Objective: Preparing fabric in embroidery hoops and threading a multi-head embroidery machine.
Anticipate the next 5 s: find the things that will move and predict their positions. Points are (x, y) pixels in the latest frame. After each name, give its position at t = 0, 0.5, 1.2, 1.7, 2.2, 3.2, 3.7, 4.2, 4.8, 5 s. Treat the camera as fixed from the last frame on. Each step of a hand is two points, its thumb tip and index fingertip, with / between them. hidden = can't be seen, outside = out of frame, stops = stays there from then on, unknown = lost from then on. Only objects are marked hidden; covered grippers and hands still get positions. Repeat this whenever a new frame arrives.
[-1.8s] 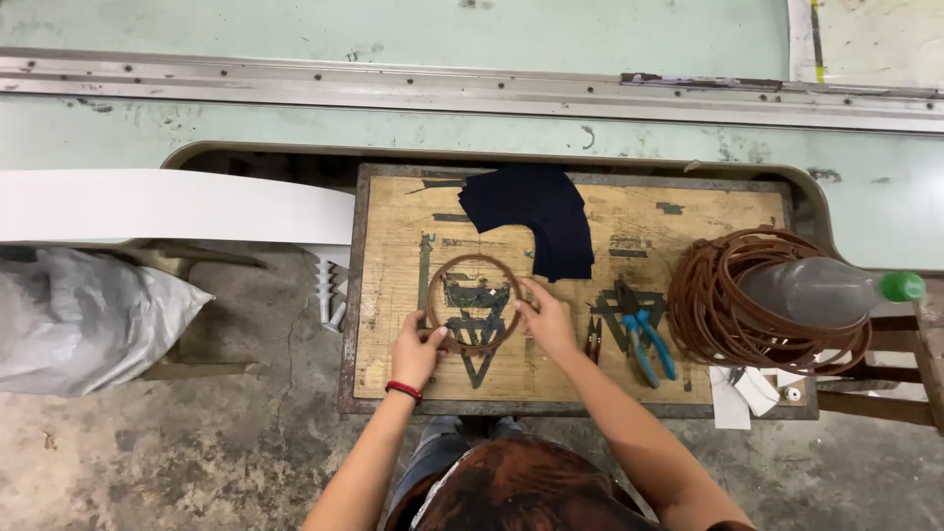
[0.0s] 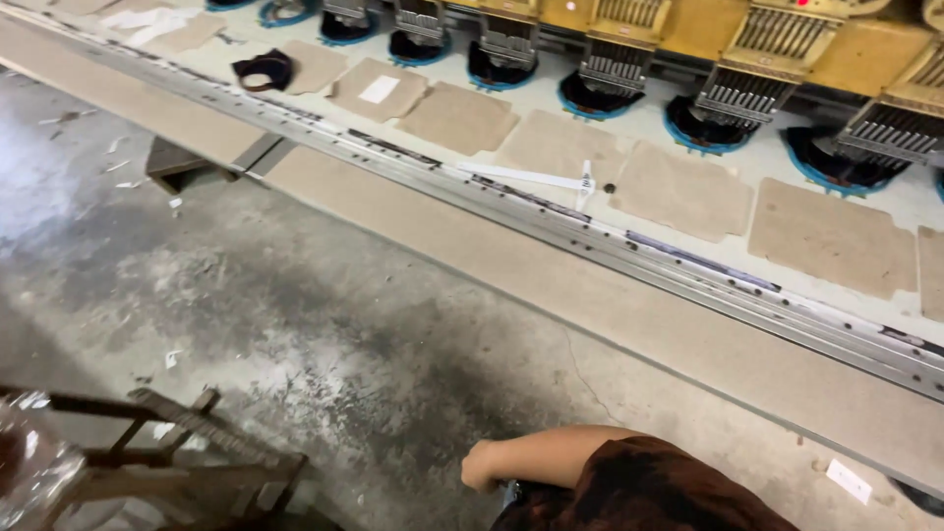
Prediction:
right hand: (489, 478)/(490, 482) (527, 399)/(528, 406) (419, 500)/(419, 499) outside outside outside outside outside outside outside

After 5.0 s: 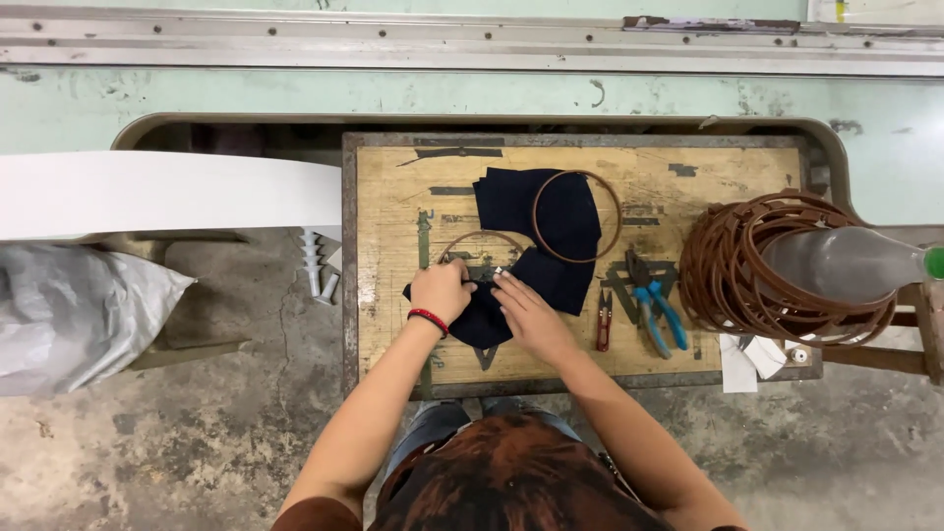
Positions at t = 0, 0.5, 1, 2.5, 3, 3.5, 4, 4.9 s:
brown inner embroidery hoop ring: (575, 215) (575, 215) (575, 215) (481, 280) (482, 276) (484, 272) (483, 273) (489, 287)
left hand: (472, 287)/(463, 282) (488, 299)/(490, 296) (477, 301)/(476, 290) (471, 330)/(437, 262) (470, 333)/(438, 264) (474, 339)/(438, 273) (472, 329)/(436, 267) (490, 327)/(489, 325)
right hand: (500, 306)/(490, 288) (503, 306)/(493, 290) (505, 310)/(493, 291) (507, 325)/(529, 264) (505, 324)/(527, 266) (505, 328)/(526, 269) (506, 304)/(531, 255) (554, 288)/(547, 257)

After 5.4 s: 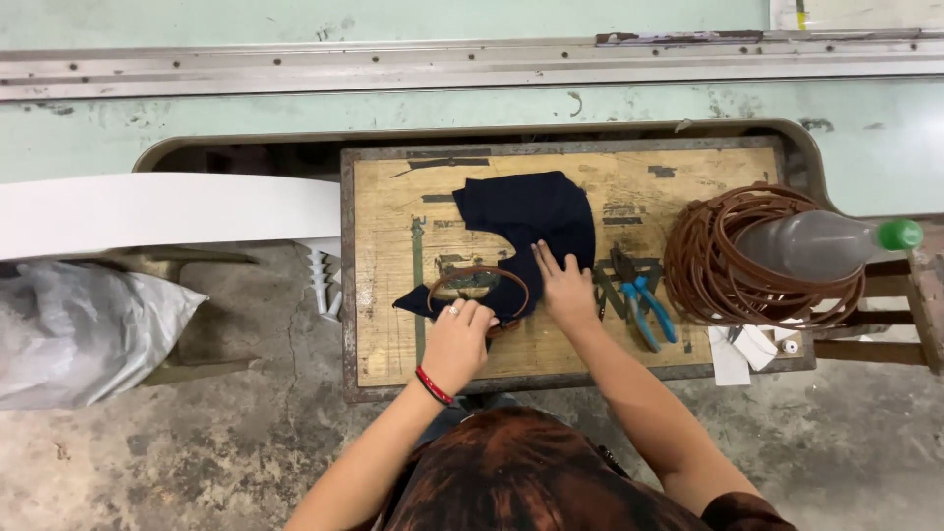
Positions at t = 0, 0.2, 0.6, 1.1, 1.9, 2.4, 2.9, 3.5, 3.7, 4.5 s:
brown outer embroidery hoop ring: (478, 298) (481, 305) (484, 295) (486, 307) (297, 313) (414, 262) (471, 295) (477, 290) (476, 285) (477, 263)
brown inner embroidery hoop ring: (478, 296) (481, 304) (484, 293) (486, 309) (297, 314) (414, 262) (471, 294) (477, 289) (476, 284) (476, 261)
curved navy fabric piece: (493, 302) (495, 308) (484, 297) (473, 284) (258, 302) (429, 252) (482, 315) (477, 312) stops
stack of navy fabric pieces: (541, 215) (541, 215) (541, 215) (538, 218) (538, 239) (546, 227) (585, 207) stops
left hand: (496, 320)/(490, 321) (496, 329)/(489, 332) (497, 323)/(485, 287) (478, 279)/(457, 289) (207, 305)/(207, 293) (445, 285)/(426, 288) (489, 361)/(469, 318) (434, 302)/(408, 273) (430, 298)/(409, 270) (425, 294)/(419, 264)
right hand: (550, 286)/(536, 248) (552, 279)/(533, 245) (547, 284)/(532, 257) (534, 280)/(535, 278) (611, 219)/(630, 226) (513, 287)/(503, 262) (529, 278)/(541, 253) (518, 301)/(519, 266) (518, 296)/(518, 259) (505, 282)/(519, 245)

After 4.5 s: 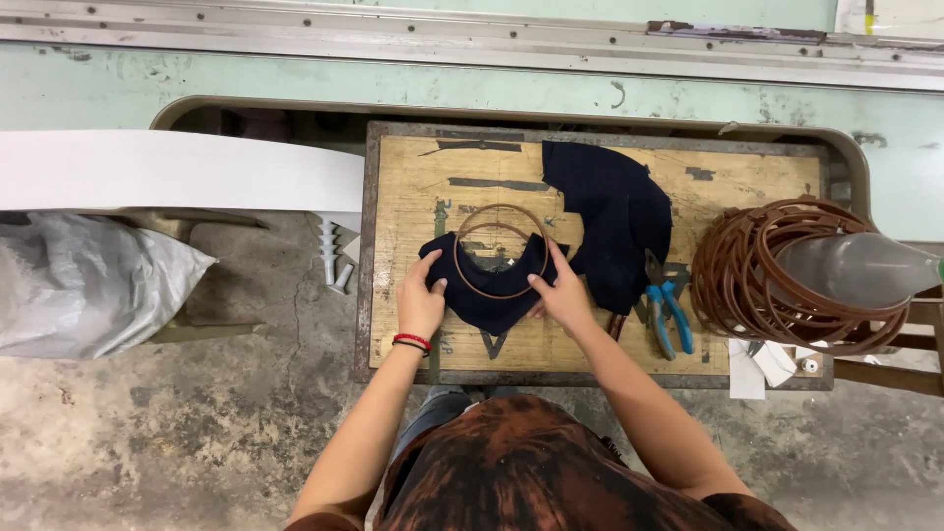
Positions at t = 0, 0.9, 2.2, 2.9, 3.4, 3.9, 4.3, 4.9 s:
brown outer embroidery hoop ring: (500, 254) (498, 273) (497, 271) (495, 270) stops
brown inner embroidery hoop ring: (500, 252) (498, 272) (497, 270) (495, 269) stops
left hand: (444, 280)/(440, 249) (448, 292)/(439, 250) (447, 287)/(443, 256) (445, 289)/(439, 257) (463, 257)/(461, 236) (485, 261)/(464, 230) (485, 265)/(466, 232) (488, 255)/(466, 221)
right hand: (529, 276)/(546, 239) (536, 290)/(543, 247) (539, 293)/(546, 264) (544, 290)/(547, 261) (527, 260)/(535, 230) (515, 261)/(530, 232) (514, 263)/(530, 237) (509, 263)/(525, 228)

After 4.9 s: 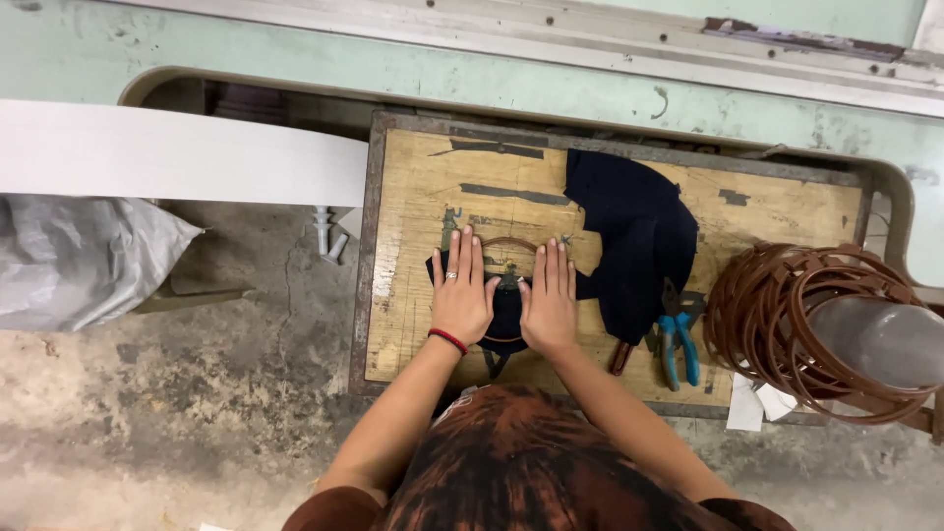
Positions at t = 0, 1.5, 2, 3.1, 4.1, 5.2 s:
brown outer embroidery hoop ring: (506, 291) (507, 298) (508, 291) (514, 315) (514, 315) (530, 271)
brown inner embroidery hoop ring: (506, 289) (507, 296) (508, 290) (515, 313) (515, 313) (530, 271)
curved navy fabric piece: (504, 317) (507, 314) (514, 310) (517, 347) (517, 347) (512, 278)
left hand: (499, 274)/(479, 236) (498, 350)/(503, 326) (482, 343)/(501, 328) (554, 404)/(567, 345) (470, 327)/(487, 327) (461, 274)/(470, 273)
right hand: (520, 281)/(541, 246) (507, 348)/(511, 332) (527, 332)/(523, 329) (539, 362)/(537, 340) (589, 349)/(563, 342) (800, 344)/(808, 302)

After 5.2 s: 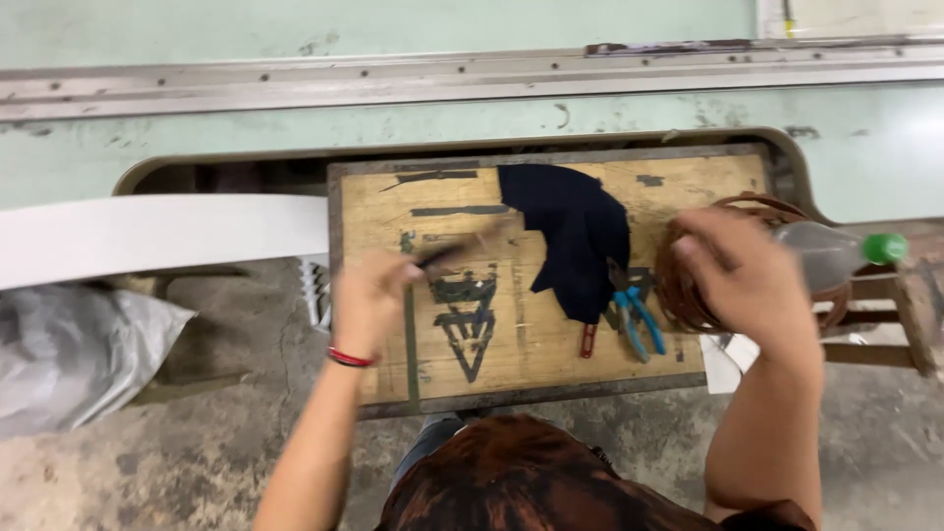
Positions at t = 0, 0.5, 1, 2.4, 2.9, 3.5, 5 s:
brown outer embroidery hoop ring: (460, 248) (355, 213) stops
brown inner embroidery hoop ring: (460, 248) (356, 211) stops
curved navy fabric piece: (445, 255) (358, 229) stops
brown inner embroidery hoop ring: hidden hidden hidden (464, 294) (468, 293) (374, 235) (377, 240)
curved navy fabric piece: hidden hidden hidden (577, 265) (577, 265) (560, 259) (466, 320)
left hand: (408, 269)/(416, 266) (375, 265)/(385, 256) (405, 296)/(396, 260) (448, 330)/(416, 291) (460, 341)/(455, 339) (477, 311)/(459, 265) (473, 342)/(474, 325)
right hand: (685, 250)/(681, 215) (737, 290)/(742, 267) (870, 317)/(883, 295) (499, 300)/(503, 263) (517, 288)/(508, 260) (538, 301)/(538, 293) (479, 294)/(479, 287)

